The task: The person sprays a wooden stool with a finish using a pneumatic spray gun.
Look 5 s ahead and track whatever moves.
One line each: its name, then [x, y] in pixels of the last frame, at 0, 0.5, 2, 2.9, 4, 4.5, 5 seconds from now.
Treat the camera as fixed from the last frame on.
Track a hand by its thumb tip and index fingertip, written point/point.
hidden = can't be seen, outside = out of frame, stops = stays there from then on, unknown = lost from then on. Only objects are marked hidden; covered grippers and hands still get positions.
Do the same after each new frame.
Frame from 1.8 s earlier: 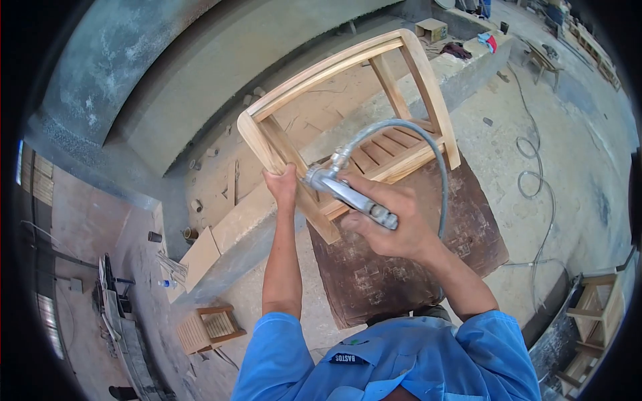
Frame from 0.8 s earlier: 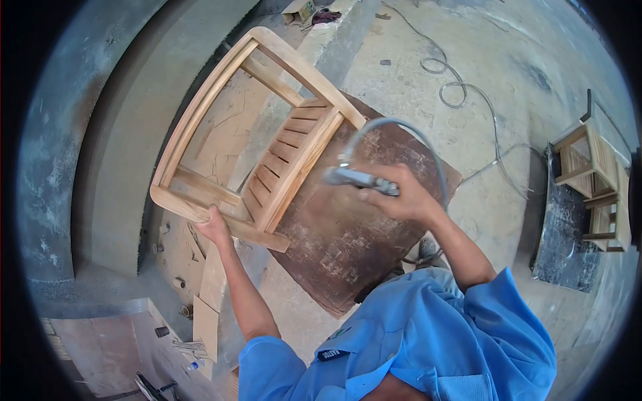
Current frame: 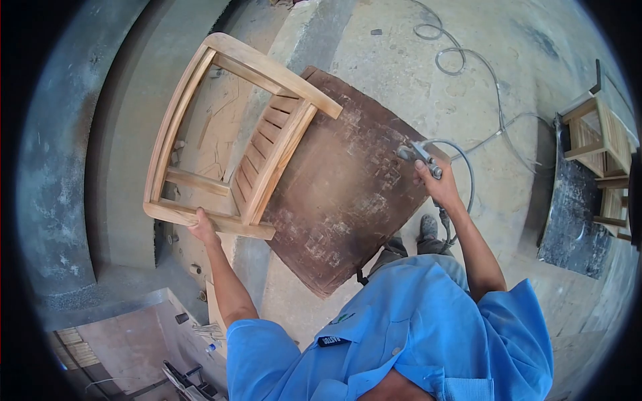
slatted wooden stool: [238, 142] [237, 147] [270, 162] [280, 154] [270, 162] [283, 148] [284, 128]
metal spray gun with hose: [419, 157] [363, 203] [336, 156] [389, 167] [304, 200] [348, 211] [305, 241]
brown square turntable: [341, 180] [341, 180] [341, 180] [341, 180] [341, 180] [341, 180] [330, 204]
left hand: [201, 207]/[191, 208] [203, 209]/[195, 210] [257, 233]/[248, 238] [255, 230]/[247, 234] [258, 233]/[246, 238] [254, 227]/[240, 231] [391, 260]/[375, 249]
right hand: [417, 159]/[414, 159] [367, 214]/[360, 194] [329, 171]/[334, 148] [380, 182]/[386, 155] [304, 216]/[304, 191] [346, 229]/[347, 204] [312, 264]/[301, 231]

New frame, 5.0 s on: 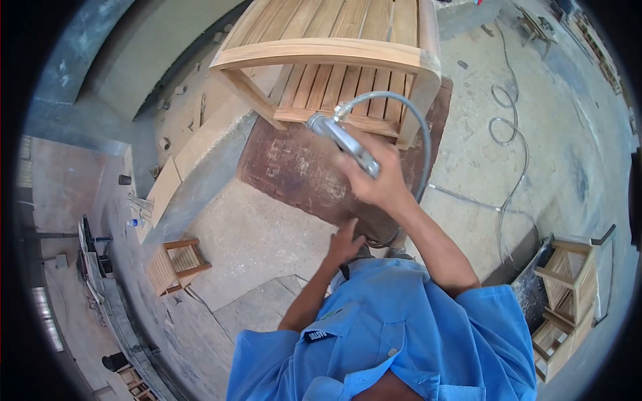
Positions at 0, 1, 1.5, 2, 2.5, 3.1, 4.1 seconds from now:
metal spray gun with hose: [343, 142] [479, 294] [492, 347] [429, 279] [484, 337] [550, 308] [503, 258]
brown square turntable: [336, 155] [351, 163] [368, 161] stops
left hand: [360, 236]/[352, 218] [331, 249]/[323, 233] [316, 311]/[310, 308] [312, 341]/[308, 338] [310, 328]/[305, 322] [308, 326]/[304, 322] [318, 334]/[314, 328]
right hand: [336, 166]/[344, 133] [464, 313]/[483, 282] [470, 354]/[502, 346] [422, 289]/[427, 268] [470, 348]/[491, 327] [538, 316]/[560, 297] [497, 264]/[504, 246]

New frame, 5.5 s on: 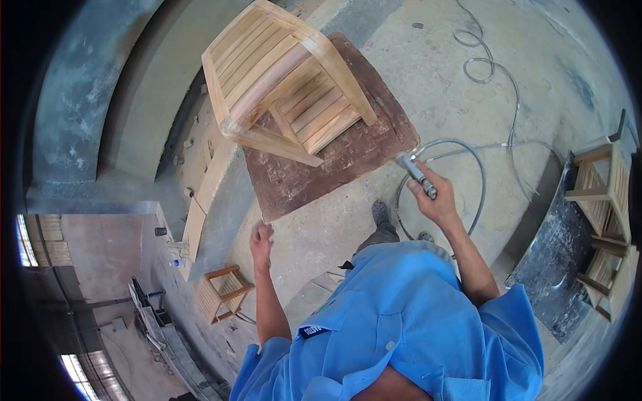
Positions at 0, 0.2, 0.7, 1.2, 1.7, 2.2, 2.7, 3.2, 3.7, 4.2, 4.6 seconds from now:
slatted wooden stool: [283, 88] [283, 88] [270, 73] [258, 66] [228, 48] [221, 46] [222, 49] [217, 50] [225, 52] [242, 43] [270, 19]
metal spray gun with hose: [416, 174] [364, 197] [337, 80] [369, 113] [327, 79] [316, 68] [307, 78] [278, 73] [295, 55] [375, 3] outside
left hand: [263, 227]/[262, 222] [243, 184]/[244, 179] [276, 150]/[268, 142] [246, 115]/[244, 115] [184, 60]/[184, 69] [181, 57]/[177, 64] [181, 61]/[177, 72] [177, 59]/[166, 68] [180, 52]/[171, 61] [189, 43]/[181, 48] [211, 42]/[199, 47]
right hand: [408, 184]/[414, 163] [369, 207]/[368, 184] [303, 114]/[366, 73] [347, 131]/[387, 106] [317, 101]/[331, 70] [309, 85]/[315, 60] [309, 95]/[305, 70] [273, 79]/[278, 72] [286, 60]/[297, 56] [368, 7]/[375, 9] outside

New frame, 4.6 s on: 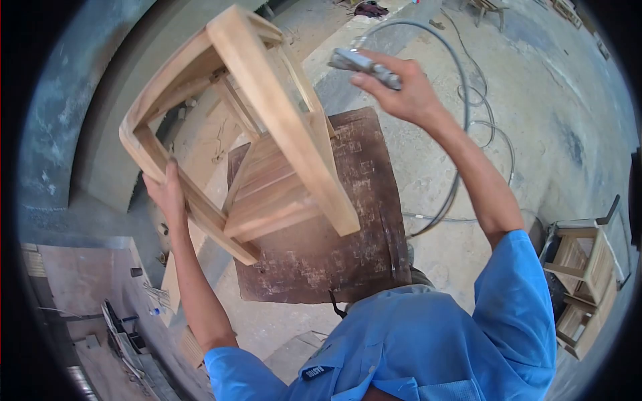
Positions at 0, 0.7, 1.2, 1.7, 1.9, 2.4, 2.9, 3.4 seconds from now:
slatted wooden stool: [246, 135] [245, 149] [233, 163] [227, 177] [223, 195] [247, 218] [247, 218] [251, 215]
metal spray gun with hose: [363, 66] [354, 88] [272, 109] [413, 123] [470, 194] [359, 313] [308, 321] [309, 288]
left hand: [171, 160]/[158, 159] [177, 170]/[164, 172] [171, 174]/[162, 179] [160, 182]/[155, 189] [168, 222]/[165, 222] [261, 281]/[252, 272] [261, 280]/[254, 271] [257, 281]/[249, 270]
right hand: [352, 81]/[355, 59] [343, 98]/[347, 83] [276, 116]/[277, 105] [415, 124]/[411, 127] [476, 196]/[466, 187] [360, 327]/[362, 300] [302, 327]/[304, 304] [299, 297]/[306, 273]

